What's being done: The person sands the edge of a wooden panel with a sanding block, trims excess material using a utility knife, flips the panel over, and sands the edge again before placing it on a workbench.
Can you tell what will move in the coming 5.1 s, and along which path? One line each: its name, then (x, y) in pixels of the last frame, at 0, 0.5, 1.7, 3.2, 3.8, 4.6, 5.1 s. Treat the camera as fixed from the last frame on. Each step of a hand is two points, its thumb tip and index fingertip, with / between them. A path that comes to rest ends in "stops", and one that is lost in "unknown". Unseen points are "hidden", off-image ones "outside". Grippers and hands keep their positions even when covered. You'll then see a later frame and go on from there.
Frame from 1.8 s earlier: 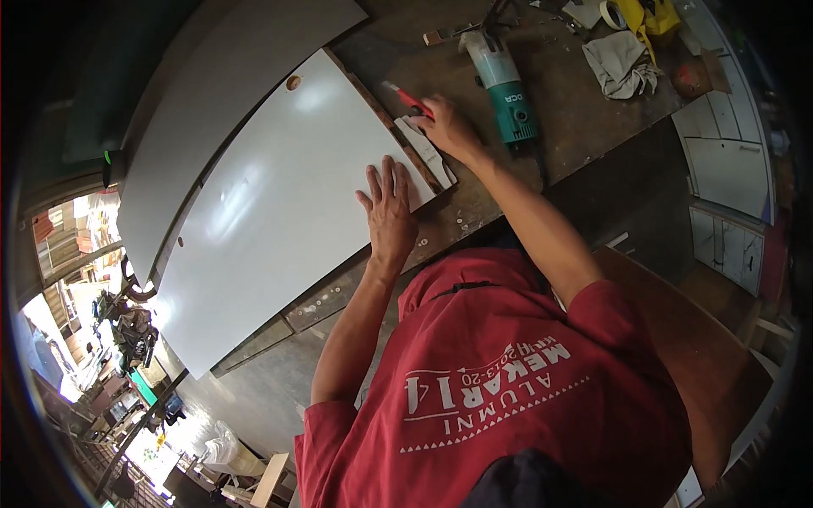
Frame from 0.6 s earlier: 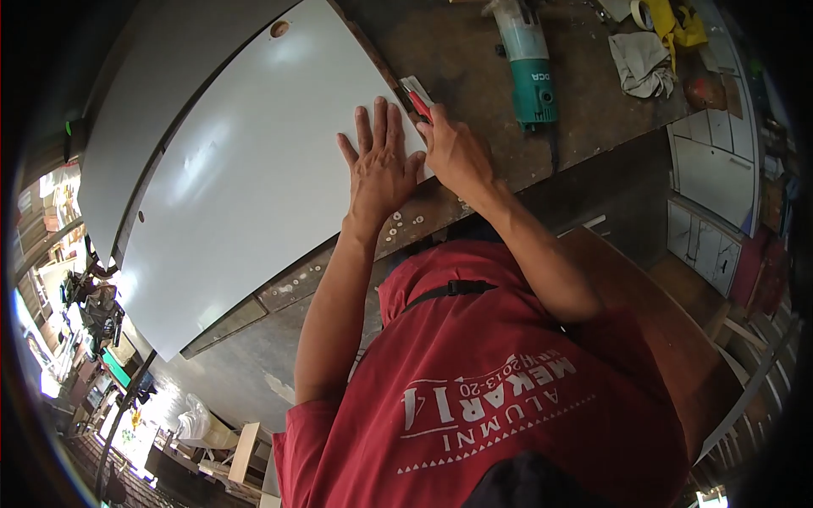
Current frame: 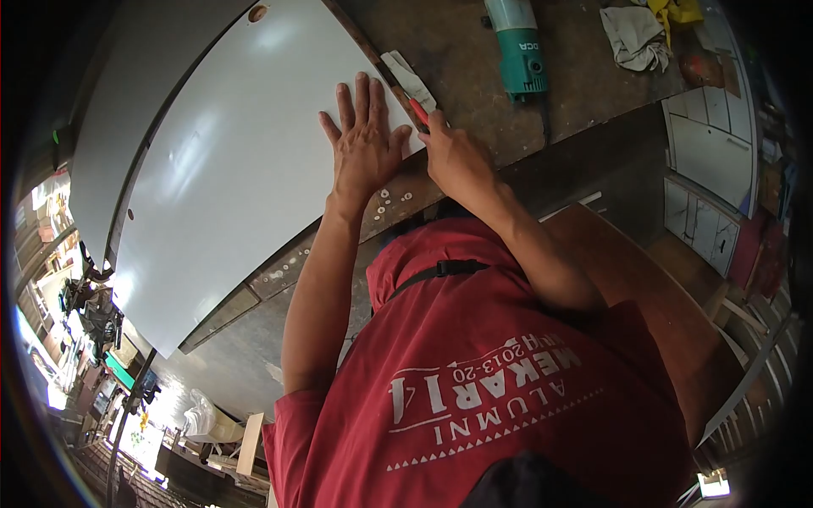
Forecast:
white and grey laminated wooden panel: (235, 165) (235, 165) (219, 200) (226, 204) (227, 205) (238, 188) (238, 188)
red utility knife: (419, 114) (434, 155) (467, 82) (467, 82) (467, 82) (455, 80) (412, 126)
left hand: (404, 128)/(373, 84) (402, 129)/(371, 84) (381, 199)/(383, 192) (383, 199)/(385, 194) (382, 196)/(386, 197) (362, 141)/(342, 120) (372, 118)/(350, 81)
right hand: (425, 136)/(437, 126) (444, 174)/(458, 169) (389, 131)/(400, 117) (365, 86)/(380, 72) (381, 116)/(396, 106) (446, 108)/(458, 91) (411, 149)/(425, 137)

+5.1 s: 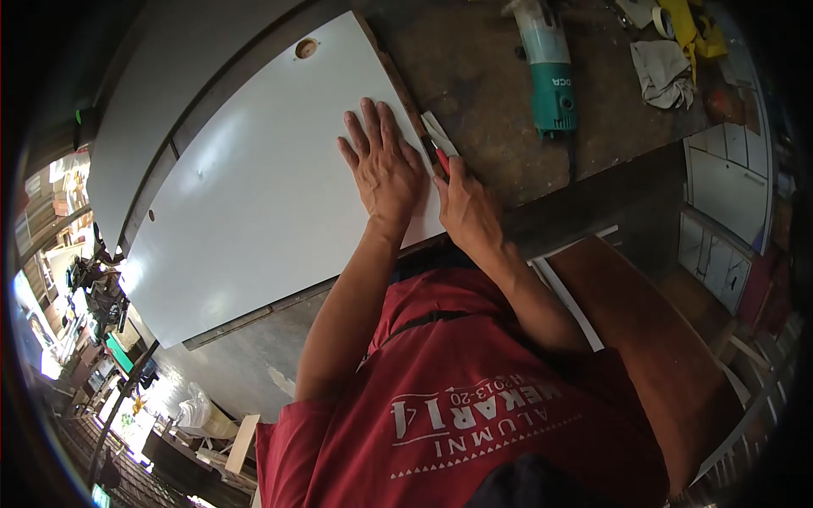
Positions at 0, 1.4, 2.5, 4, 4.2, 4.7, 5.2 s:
white and grey laminated wooden panel: (260, 197) (260, 197) (244, 219) (217, 256) (217, 259) (219, 267) (219, 273)
red utility knife: (442, 160) (440, 163) (496, 87) stops
left hand: (401, 145)/(382, 105) (402, 146)/(380, 105) (413, 237)/(417, 236) (408, 237)/(408, 228) stops
right hand: (438, 181)/(453, 169) (439, 181)/(454, 171) (427, 137)/(450, 131) (412, 157)/(425, 147) (425, 182)/(437, 176) (427, 202)/(442, 194) (441, 222)/(455, 216)

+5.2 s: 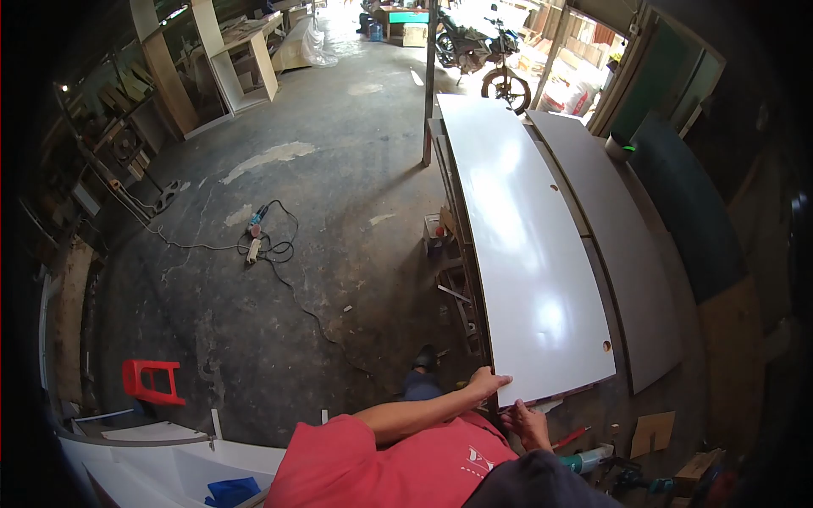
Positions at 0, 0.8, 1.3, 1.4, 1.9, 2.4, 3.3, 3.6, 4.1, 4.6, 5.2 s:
white and grey laminated wooden panel: (525, 236) (522, 253) (521, 279) (522, 278) (516, 275) (519, 270) stops
red utility knife: (570, 437) (570, 437) (570, 437) (570, 437) (570, 437) (587, 438) (545, 425) (549, 416) (541, 407) (520, 412) (540, 413)
left hand: (509, 379)/(501, 378) (507, 376)/(502, 376) (510, 376)/(501, 374) (508, 376)/(500, 375) (505, 375)/(498, 373) (514, 378)/(506, 381) (529, 397)/(562, 387) stops
right hand: (520, 401)/(513, 409) (513, 408)/(505, 410) (515, 409)/(509, 414) (519, 412)/(512, 415) (537, 401)/(529, 405) (567, 429)/(581, 429) (558, 420)/(557, 419) (546, 413)/(552, 419) (536, 404)/(533, 413) (515, 409)/(513, 417) (535, 410)/(533, 420)

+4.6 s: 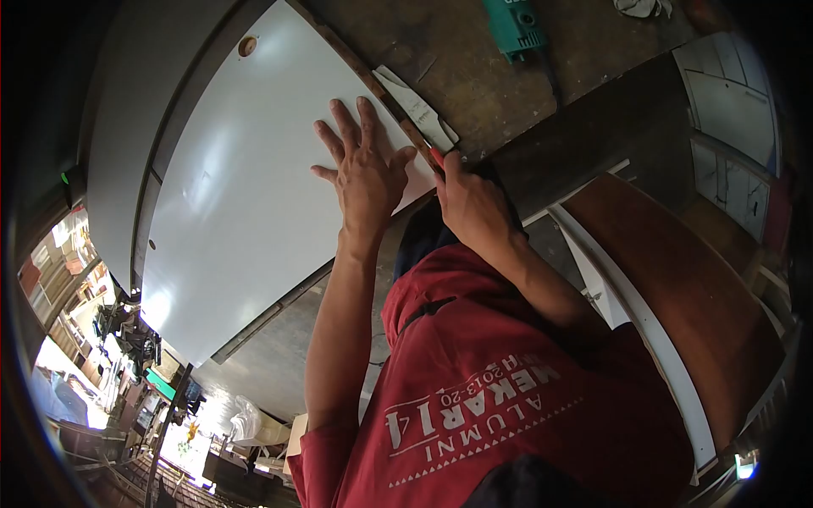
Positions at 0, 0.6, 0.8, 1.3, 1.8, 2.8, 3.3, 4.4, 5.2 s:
white and grey laminated wooden panel: (252, 193) (252, 193) (252, 193) (252, 193) (252, 193) (240, 208) (247, 204) stops
red utility knife: (437, 156) (425, 124) (399, 105) (426, 143) (470, 124) (476, 22) stops
white sanding block: (418, 109) (418, 109) (418, 109) (418, 109) (418, 109) (408, 131) (443, 85) (444, 76) (490, 75)
left hand: (408, 151)/(361, 103) (407, 151)/(362, 103) (396, 155)/(363, 105) (408, 152)/(362, 104) (394, 156)/(356, 120) (366, 225)/(374, 206) (375, 219)/(386, 201) (379, 221)/(389, 208) (384, 231)/(393, 217)
right hand: (438, 178)/(452, 171) (426, 148)/(444, 140) (398, 126)/(415, 120) (428, 167)/(441, 159) (466, 140)/(481, 124) (410, 133)/(402, 94) (449, 121)/(424, 83) (458, 118)/(441, 66) (431, 101)/(415, 86)

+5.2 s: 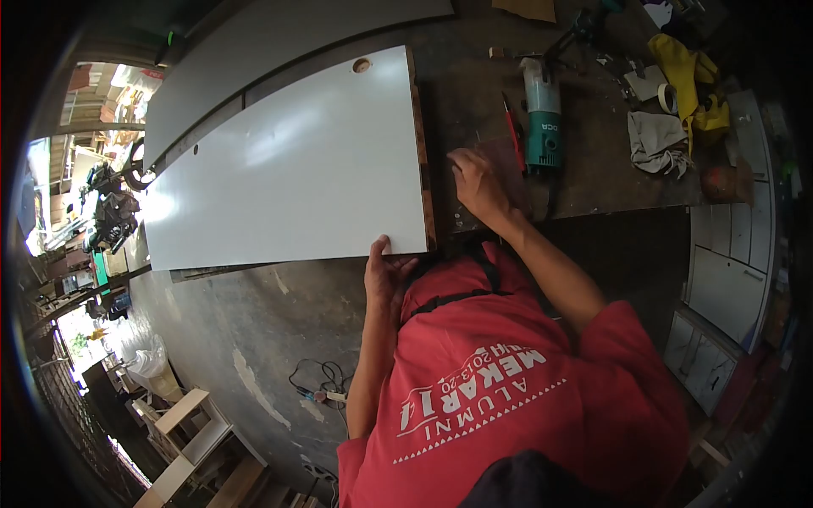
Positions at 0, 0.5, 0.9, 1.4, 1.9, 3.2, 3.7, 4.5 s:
white and grey laminated wooden panel: (286, 175) (284, 181) (284, 189) (282, 192) (282, 194) (268, 188) (210, 190) (281, 276)
white sanding block: (504, 171) (486, 162) (470, 154) (447, 135) (459, 131) hidden (473, 133) (473, 133)
left hand: (381, 237)/(391, 235) (375, 250)/(386, 248) (369, 266)/(383, 262) (369, 267)/(384, 263) (368, 266)/(386, 262) (366, 260)/(380, 261) (345, 223)/(359, 236) (135, 347)/(140, 330)
right hand: (458, 171)/(454, 156) (479, 178)/(491, 138) (477, 176)/(489, 139) (443, 140)/(447, 117) (450, 139)/(465, 117) (393, 68)/(391, 77) (294, 10)/(311, 17) (367, 337)/(414, 231)

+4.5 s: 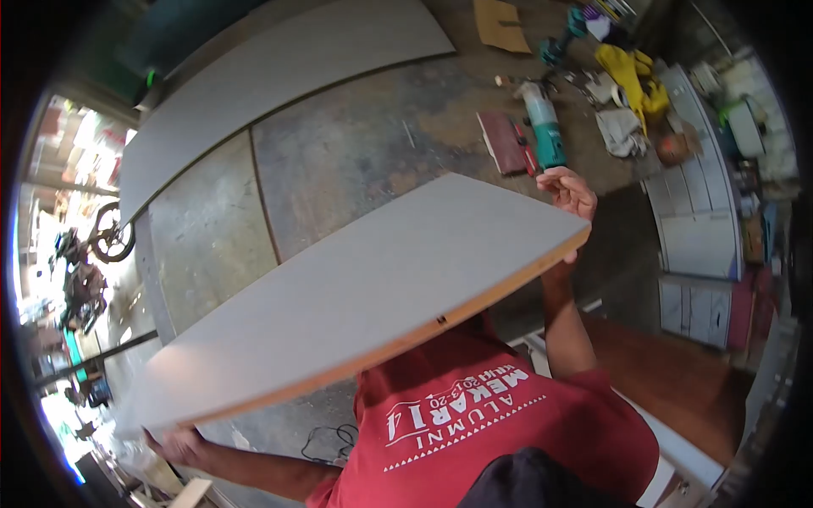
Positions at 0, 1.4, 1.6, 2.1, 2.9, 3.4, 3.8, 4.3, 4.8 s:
white and grey laminated wooden panel: (356, 298) (347, 331) (330, 333) (296, 318) (342, 295) (340, 305) stops
white sanding block: (502, 142) (502, 142) (502, 142) (502, 142) (502, 142) (509, 162) (518, 191) (527, 226) (531, 308)
left hand: (145, 428)/(146, 406) (241, 450)/(238, 436) (250, 445)/(249, 432) (229, 422)/(228, 407) (230, 357)/(215, 357) (412, 248)/(369, 223) unknown
right hand: (571, 257)/(565, 180) (469, 198)/(472, 199) (469, 188)/(467, 191) (506, 173)/(501, 177) (512, 241)/(505, 244) (524, 178)/(526, 163) unknown

